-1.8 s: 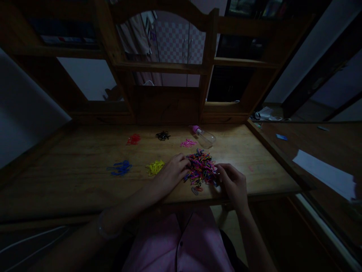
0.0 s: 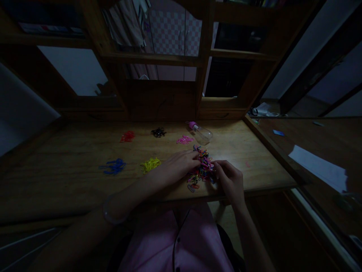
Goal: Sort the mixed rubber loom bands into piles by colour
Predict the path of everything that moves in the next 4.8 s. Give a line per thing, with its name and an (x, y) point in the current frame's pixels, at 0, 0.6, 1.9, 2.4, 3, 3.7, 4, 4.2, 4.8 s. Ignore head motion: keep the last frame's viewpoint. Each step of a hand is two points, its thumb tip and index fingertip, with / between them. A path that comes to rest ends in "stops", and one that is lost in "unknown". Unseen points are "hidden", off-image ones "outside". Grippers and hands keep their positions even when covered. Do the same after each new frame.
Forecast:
red loom band: hidden hidden (195, 160) (182, 158) (127, 134) hidden hidden hidden hidden
right hand: (216, 164)/(212, 165) (216, 164)/(212, 165) (206, 163)/(204, 161) (208, 164)/(207, 162) (209, 165)/(208, 162) stops

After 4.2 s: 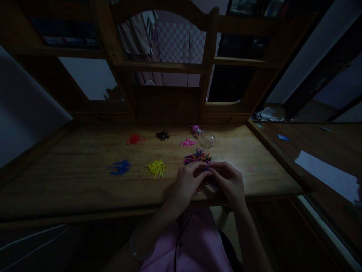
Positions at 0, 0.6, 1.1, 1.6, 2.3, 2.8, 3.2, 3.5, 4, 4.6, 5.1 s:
blue loom band: (208, 168) (204, 169) (202, 168) (199, 168) (117, 165) hidden hidden hidden hidden hidden hidden
red loom band: hidden hidden hidden (206, 167) (182, 158) (138, 138) hidden hidden hidden hidden hidden
left hand: (211, 173)/(211, 168) (202, 168)/(204, 165) (201, 168)/(203, 163) (199, 168)/(201, 164) (114, 167)/(117, 162) (109, 167)/(114, 162) (126, 172)/(131, 166) (174, 185)/(182, 178) (182, 185)/(189, 181) (183, 187)/(188, 185) (184, 187)/(189, 185)
right hand: (210, 169)/(210, 166) (210, 170)/(210, 167) (208, 173)/(206, 163) (210, 170)/(209, 167) (190, 157)/(188, 156) (142, 139)/(139, 136) (190, 138)/(186, 137) (204, 179)/(196, 174) (199, 177)/(193, 177) (182, 165)/(179, 165) (187, 162)/(183, 161)

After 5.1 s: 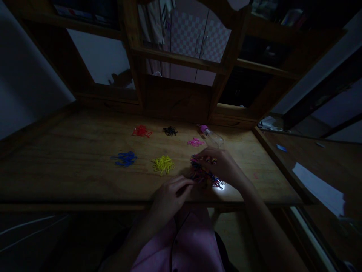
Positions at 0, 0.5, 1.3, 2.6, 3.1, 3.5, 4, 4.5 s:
pink loom band: hidden hidden hidden (207, 151) (199, 142) hidden hidden hidden
left hand: (191, 187)/(196, 186) (188, 180)/(193, 173) (187, 180)/(193, 175) (188, 181)/(194, 179) (189, 182)/(194, 181) stops
right hand: (199, 162)/(195, 161) (205, 181)/(201, 174) (202, 183)/(193, 180) (209, 152)/(210, 149) (204, 143)/(200, 137) (210, 160)/(198, 155) (223, 160)/(205, 157) (223, 168)/(220, 165)

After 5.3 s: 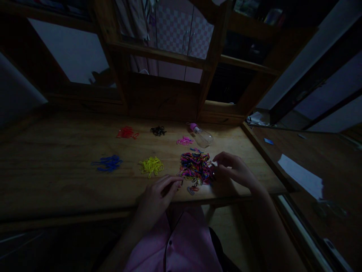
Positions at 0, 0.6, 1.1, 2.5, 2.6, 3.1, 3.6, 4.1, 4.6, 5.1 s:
small bunch of pink loom bands: hidden hidden (213, 162) (210, 167) (209, 167) (211, 167) (214, 164) (201, 145) (188, 139) hidden
right hand: (218, 166)/(214, 161) (216, 167)/(214, 166) (218, 164)/(215, 164) (214, 171)/(209, 169) (212, 171)/(207, 168) (215, 170)/(212, 169) (214, 165)/(215, 163) (201, 145)/(202, 144) (192, 141)/(191, 137) (204, 137)/(198, 135)

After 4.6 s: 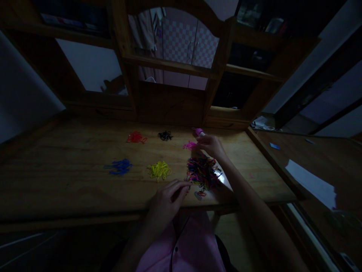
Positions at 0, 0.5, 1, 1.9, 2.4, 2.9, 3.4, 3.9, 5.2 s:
right hand: (198, 146)/(197, 141) (210, 142)/(204, 140) (204, 146)/(199, 144) (201, 144)/(198, 143) (200, 142)/(194, 138) (197, 141)/(194, 138) (194, 139)/(191, 137) (194, 142)/(192, 137) (126, 162)/(117, 159)

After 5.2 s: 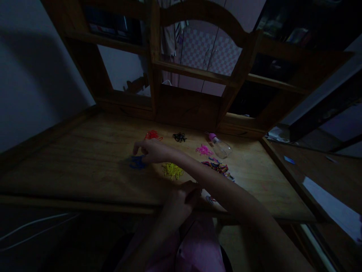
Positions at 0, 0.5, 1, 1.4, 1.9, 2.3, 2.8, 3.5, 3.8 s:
pink loom band: hidden hidden hidden hidden (219, 162) (210, 147) hidden hidden hidden
blue loom band: hidden (211, 160) (211, 160) (211, 160) (211, 160) hidden hidden (147, 153) hidden
left hand: (198, 192)/(206, 187) (198, 185)/(204, 183) (209, 175)/(211, 161) (206, 179)/(212, 166) (205, 178)/(211, 168) (203, 178)/(210, 168) (202, 174)/(207, 167) (205, 177)/(208, 174) (204, 174)/(206, 170)
right hand: (144, 158)/(137, 155) (217, 152)/(213, 153) (218, 167)/(211, 160) (221, 171)/(214, 166) (223, 165)/(219, 162) (214, 148)/(210, 146) (209, 161)/(208, 159) (153, 157)/(153, 153) (171, 140)/(169, 140)

